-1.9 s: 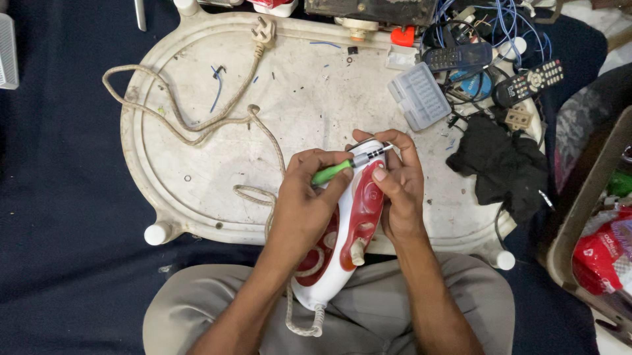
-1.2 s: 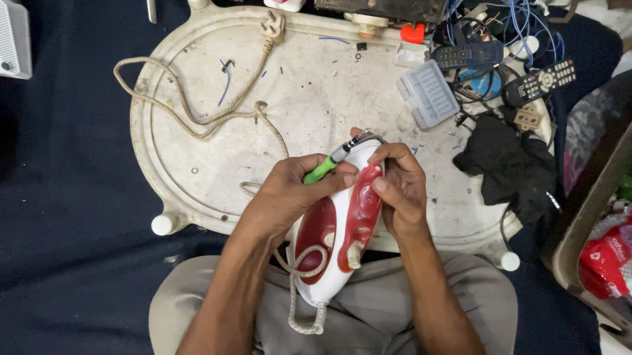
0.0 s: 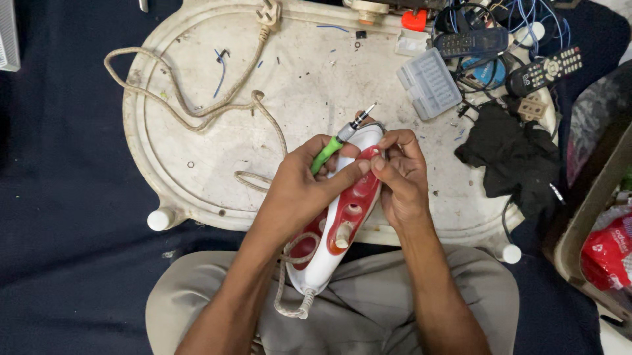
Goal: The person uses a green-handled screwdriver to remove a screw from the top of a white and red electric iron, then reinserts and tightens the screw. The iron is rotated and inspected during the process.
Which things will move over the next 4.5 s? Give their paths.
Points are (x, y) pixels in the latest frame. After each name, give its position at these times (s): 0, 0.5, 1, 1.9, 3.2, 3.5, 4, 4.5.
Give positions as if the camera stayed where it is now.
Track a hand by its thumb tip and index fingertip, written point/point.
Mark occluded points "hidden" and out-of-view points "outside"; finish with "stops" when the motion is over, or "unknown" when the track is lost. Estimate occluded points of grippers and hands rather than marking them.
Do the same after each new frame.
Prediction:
green-handled screwdriver: (341, 139) (348, 138) (344, 137) (345, 151) (322, 129) (328, 136) (332, 146) (341, 140)
left hand: (365, 168)/(355, 159) (375, 180)/(351, 152) (372, 177)/(343, 158) (367, 164)/(342, 168) (351, 151)/(336, 171) (353, 152)/(338, 168) (345, 156)/(335, 165) (350, 155)/(339, 161)
right hand: (376, 159)/(386, 143) (380, 166)/(381, 148) (375, 168)/(385, 139) (372, 169)/(382, 127) (374, 171)/(375, 157) (375, 171)/(374, 156) (376, 171)/(374, 157) (380, 171)/(378, 159)

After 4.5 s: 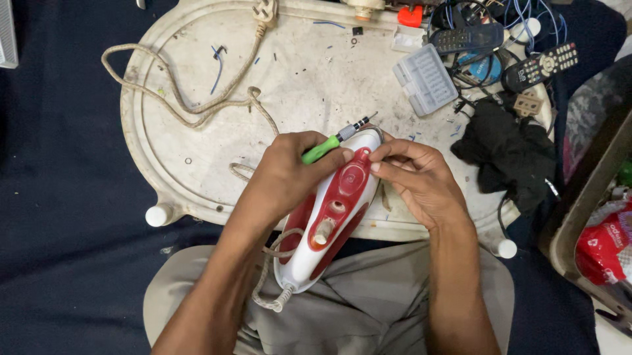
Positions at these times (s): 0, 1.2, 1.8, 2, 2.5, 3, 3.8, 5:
white and red electric iron: (332, 210) (331, 208) (332, 211) (330, 210) (334, 209) (330, 211) (335, 211) (347, 214)
green-handled screwdriver: (338, 139) (326, 125) (331, 130) (328, 129) (335, 140) (323, 138) (330, 138) (323, 139)
left hand: (347, 155)/(336, 160) (360, 156)/(341, 154) (363, 164)/(342, 159) (361, 164)/(338, 157) (357, 158)/(333, 167) (352, 156)/(339, 161) (359, 155)/(343, 162) (332, 147)/(340, 132)
right hand: (377, 170)/(376, 159) (369, 169)/(371, 127) (368, 168)/(383, 145) (369, 168)/(376, 134) (365, 162)/(368, 124) (362, 161)/(366, 125) (366, 156)/(367, 123) (363, 189)/(363, 134)

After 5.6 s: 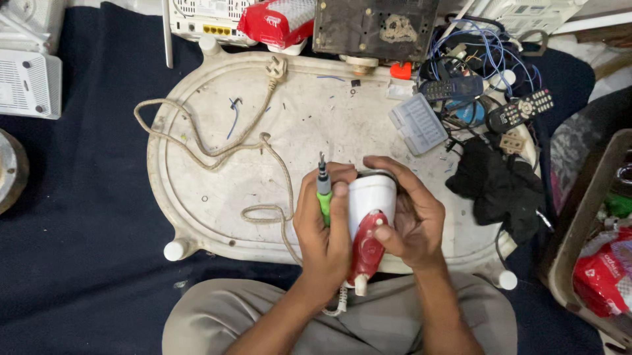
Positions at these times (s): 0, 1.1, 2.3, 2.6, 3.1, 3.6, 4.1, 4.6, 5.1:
white and red electric iron: (367, 227) (375, 208) (375, 202) (375, 203) (373, 203) (364, 199) (363, 198) (352, 203) (348, 213)
green-handled screwdriver: (324, 190) (343, 183) (355, 178) (355, 181) (347, 174) (333, 186) (334, 196) (317, 198) (309, 203)
left hand: (339, 187)/(350, 174) (358, 188)/(369, 165) (374, 188)/(379, 165) (374, 191)/(380, 171) (368, 186)/(369, 171) (364, 181)/(356, 162) (379, 191)/(348, 135) (354, 198)/(336, 141) (342, 202)/(341, 148)
right hand: (379, 228)/(381, 162) (393, 204)/(408, 185) (401, 190)/(411, 178) (401, 190)/(415, 163) (393, 193)/(401, 181) (384, 194)/(396, 175) (392, 190)/(387, 175) (361, 214)/(382, 176) (331, 232)/(378, 182)

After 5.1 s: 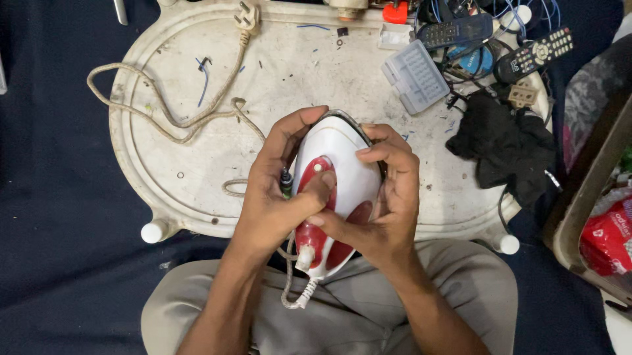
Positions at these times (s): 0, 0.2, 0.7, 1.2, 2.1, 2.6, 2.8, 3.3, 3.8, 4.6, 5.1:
white and red electric iron: (333, 194) (332, 196) (348, 196) (353, 194) (349, 188) (349, 191) (349, 189) (347, 192) (345, 193) (341, 195) (345, 197)
green-handled screwdriver: (286, 183) (286, 179) (310, 175) (311, 186) (314, 208) hidden hidden hidden hidden hidden hidden
left hand: (325, 181)/(322, 114) (328, 183)/(323, 118) (369, 184)/(350, 121) (373, 178)/(353, 120) (357, 164)/(351, 111) (357, 171)/(351, 117) (361, 169)/(352, 114) (358, 178)/(353, 115) (354, 189)/(353, 114) (357, 166)/(348, 119) (364, 163)/(353, 119)
right hand: (313, 216)/(368, 156) (317, 215)/(369, 138) (339, 207)/(382, 122) (342, 204)/(380, 118) (369, 178)/(373, 152) (372, 177)/(376, 153) (373, 177)/(374, 151) (378, 177)/(378, 152) (382, 180)/(380, 153) (371, 176)/(369, 147) (383, 163)/(371, 140)

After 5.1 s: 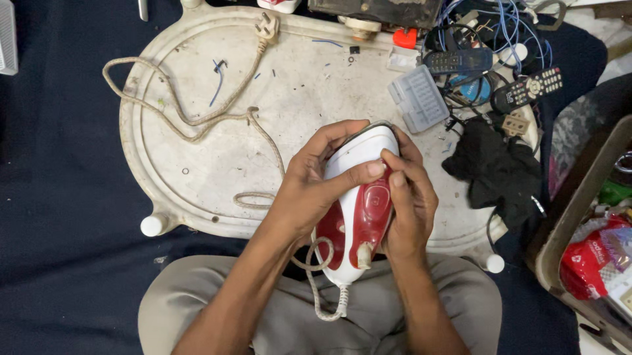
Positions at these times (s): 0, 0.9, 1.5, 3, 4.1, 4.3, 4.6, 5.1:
left hand: (378, 172)/(368, 130) (370, 196)/(375, 139) (380, 191)/(371, 141) (372, 193)/(375, 134) (379, 179)/(391, 148) (374, 179)/(386, 157) (370, 181)/(380, 163) (367, 187)/(368, 136)
right hand: (394, 173)/(383, 151) (394, 186)/(397, 150) (403, 188)/(391, 144) (392, 182)/(396, 146) (399, 178)/(399, 137) (393, 188)/(397, 133) (380, 202)/(394, 137) (390, 187)/(397, 149)

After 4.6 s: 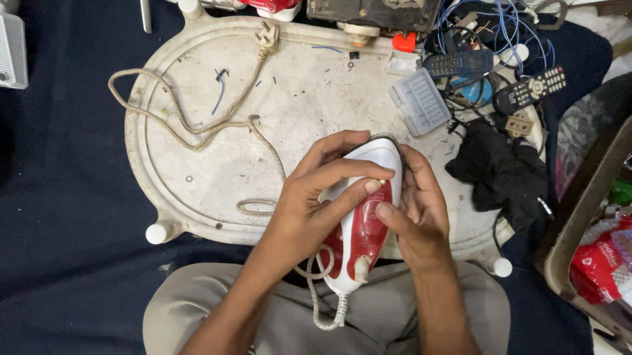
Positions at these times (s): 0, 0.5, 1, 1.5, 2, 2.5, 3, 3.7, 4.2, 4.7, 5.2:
white and red electric iron: (358, 213) (356, 219) (356, 225) (355, 226) (359, 222) (359, 220) (356, 218) (351, 211) (337, 216) (334, 214) (344, 212)
left hand: (371, 190)/(380, 172) (369, 196)/(369, 145) (367, 214)/(372, 159) (368, 213)/(367, 160) (372, 213)/(380, 178) (371, 207)/(377, 189) (363, 200)/(368, 183) (360, 206)/(334, 146) (339, 203)/(341, 163) (324, 193)/(321, 164) (345, 203)/(337, 174)
right hand: (382, 210)/(395, 144) (392, 195)/(398, 157) (391, 219)/(396, 166) (387, 213)/(394, 167) (391, 206)/(395, 158) (372, 221)/(392, 154) (358, 219)/(390, 151) (375, 197)/(395, 153) (367, 199)/(390, 155) (351, 208)/(387, 153) (360, 190)/(383, 138)

